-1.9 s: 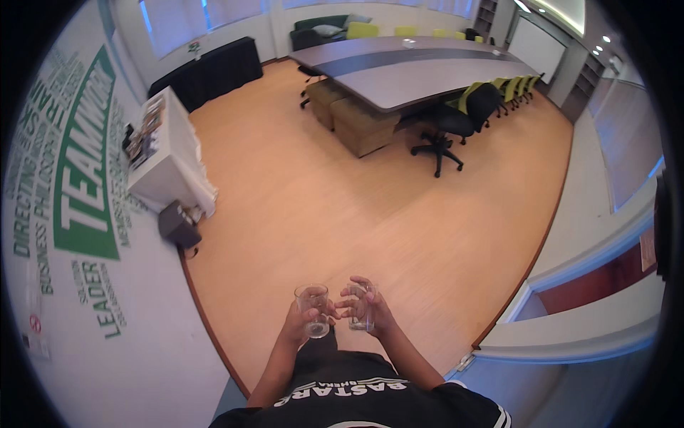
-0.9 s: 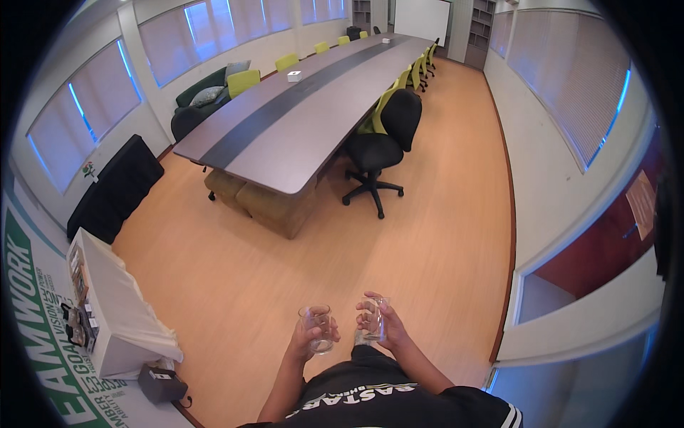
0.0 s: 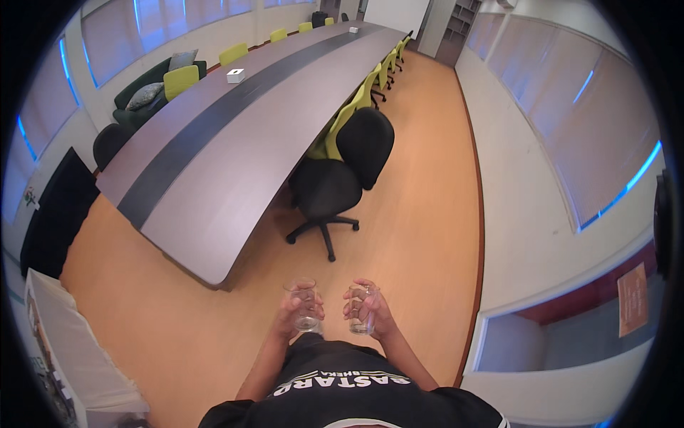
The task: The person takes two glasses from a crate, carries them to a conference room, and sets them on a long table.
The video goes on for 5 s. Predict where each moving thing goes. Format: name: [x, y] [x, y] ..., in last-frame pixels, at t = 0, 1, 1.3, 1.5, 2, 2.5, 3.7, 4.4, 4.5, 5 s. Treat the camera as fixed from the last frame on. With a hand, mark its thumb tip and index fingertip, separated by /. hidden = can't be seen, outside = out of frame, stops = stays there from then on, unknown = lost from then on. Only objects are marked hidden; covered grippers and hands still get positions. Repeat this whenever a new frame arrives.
clear drinking glass: [303, 305] [321, 165] [296, 152] [279, 143] [258, 147] [259, 151] [258, 151] [260, 145] stops
clear drinking glass: [362, 308] [349, 153] [329, 141] [321, 133] [294, 135] [288, 137] [291, 135] [328, 140] [336, 144] [369, 117]
left hand: [295, 300]/[312, 286] [305, 169]/[313, 168] [280, 157]/[289, 155] [273, 146]/[274, 147] [264, 146]/[255, 150] [268, 154]/[254, 153] [265, 157]/[246, 156] [315, 178]/[303, 177] [326, 178]/[313, 177] [372, 136]/[359, 127]
right hand: [368, 299]/[357, 281] [348, 147]/[333, 150] [329, 136]/[317, 139] [321, 127]/[313, 131] [293, 132]/[291, 132] [283, 140]/[284, 134] [290, 145]/[289, 134] [329, 150]/[324, 138] [338, 155]/[332, 142] [371, 129]/[363, 116]

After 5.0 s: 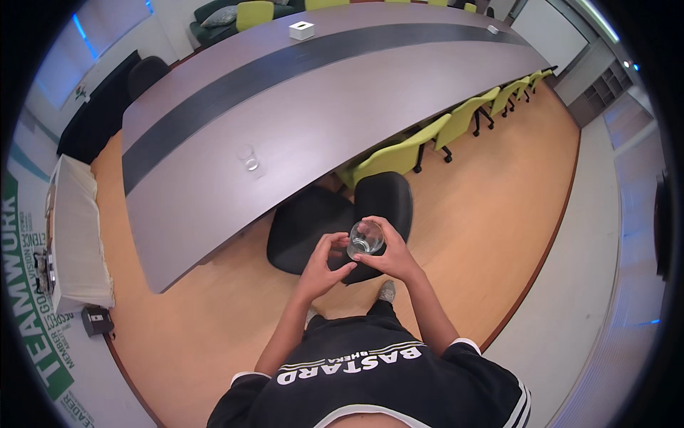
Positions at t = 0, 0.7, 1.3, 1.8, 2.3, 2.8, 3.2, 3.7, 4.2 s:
clear drinking glass: [364, 239] [441, 179] [418, 124] [393, 111] [381, 110] [378, 105] stops
black office chair: [337, 225] [337, 225] [337, 225] [337, 225] [337, 225] [337, 225] [337, 225] [338, 233] [318, 232]
left hand: [355, 265]/[347, 236] [439, 197]/[434, 169] [414, 134]/[410, 115] [395, 117]/[382, 107] [391, 144]/[378, 141] [392, 150]/[384, 148] [393, 158]/[386, 154] [375, 256]/[370, 255] [315, 265]/[313, 262]
right hand: [357, 257]/[366, 221] [442, 194]/[443, 164] [424, 134]/[416, 112] [398, 117]/[391, 102] [388, 113]/[380, 102] [386, 108]/[377, 92] [406, 116]/[395, 104] [399, 207]/[377, 199] [373, 231]/[353, 216]

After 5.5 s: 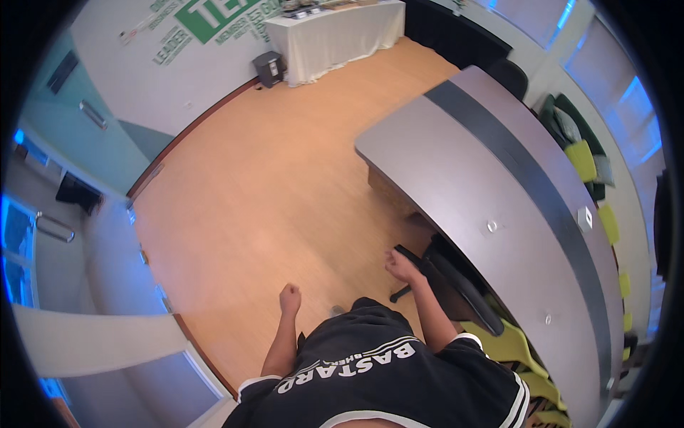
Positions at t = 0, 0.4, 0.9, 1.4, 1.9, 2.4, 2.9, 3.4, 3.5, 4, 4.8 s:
left hand: [296, 288]/[297, 290] [283, 341]/[285, 344] [258, 222]/[260, 224] [230, 288]/[228, 288] [210, 221]/[215, 224] [171, 199]/[175, 203] [160, 201]/[160, 203] [129, 198]/[133, 199] [130, 201]/[134, 202] [130, 209]/[134, 209] [94, 229]/[97, 230]
right hand: [386, 264]/[387, 253] [387, 280]/[388, 283] [324, 206]/[324, 207] [289, 189]/[294, 188] [234, 182]/[241, 185] [201, 151]/[204, 153] [184, 157]/[187, 159] [161, 159]/[163, 160] [153, 161]/[156, 162] [126, 174]/[128, 174] [107, 199]/[109, 199]

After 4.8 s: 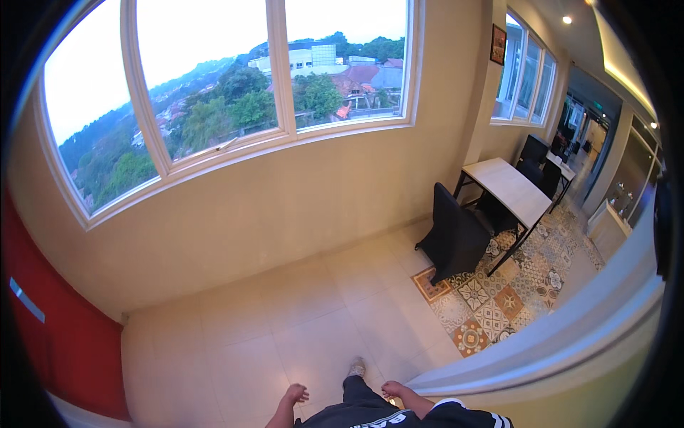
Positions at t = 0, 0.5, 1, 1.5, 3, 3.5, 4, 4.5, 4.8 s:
left hand: [306, 387]/[307, 389] [334, 317]/[333, 321] [352, 286]/[349, 290] [433, 256]/[431, 258] [545, 289]/[543, 290] [569, 296]/[566, 297] [589, 313]/[586, 314] [596, 321]/[594, 323] [604, 336]/[602, 337]
right hand: [380, 391]/[380, 393] [393, 328]/[392, 328] [426, 341]/[429, 339] [453, 325]/[451, 338] [524, 349]/[522, 352] [564, 351]/[562, 353] [575, 359]/[572, 361] [582, 367]/[579, 368] [593, 377]/[590, 378]

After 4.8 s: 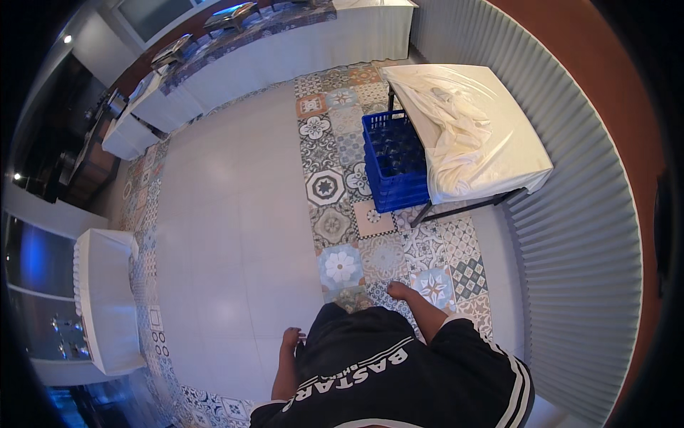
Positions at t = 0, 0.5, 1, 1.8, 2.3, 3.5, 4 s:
left hand: [303, 326]/[305, 325] [300, 255]/[301, 258] [299, 183]/[300, 186] [336, 140]/[334, 141] [371, 137]/[378, 136] [371, 149]/[385, 144] [372, 151]/[385, 146]
right hand: [390, 290]/[393, 292] [393, 255]/[394, 258] [382, 200]/[383, 202] [383, 166]/[385, 170] [374, 163]/[384, 168] [373, 158]/[389, 168] [374, 156]/[389, 167]

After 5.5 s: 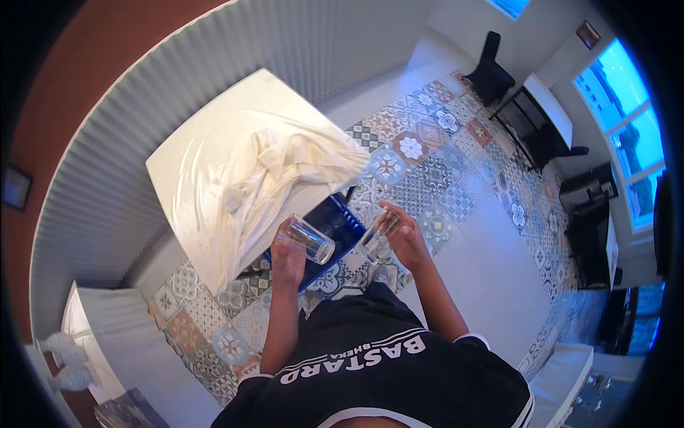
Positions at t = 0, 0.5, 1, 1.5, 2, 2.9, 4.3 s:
clear drinking glass: [309, 240] [445, 191] [487, 166] [501, 121] [508, 101] [510, 64] [496, 32]
clear drinking glass: [379, 234] [476, 200] [507, 176] [518, 131] [520, 111] [517, 70] [502, 36]
left hand: [282, 241]/[292, 218] [439, 169]/[439, 168] [491, 150]/[484, 152] [506, 112]/[500, 115] [513, 94]/[507, 98] [511, 58]/[507, 62] [496, 28]/[494, 31]
right hand: [406, 230]/[383, 205] [491, 191]/[466, 176] [514, 169]/[500, 159] [521, 124]/[513, 121] [522, 105]/[518, 103] [518, 66]/[515, 66] [502, 33]/[499, 33]

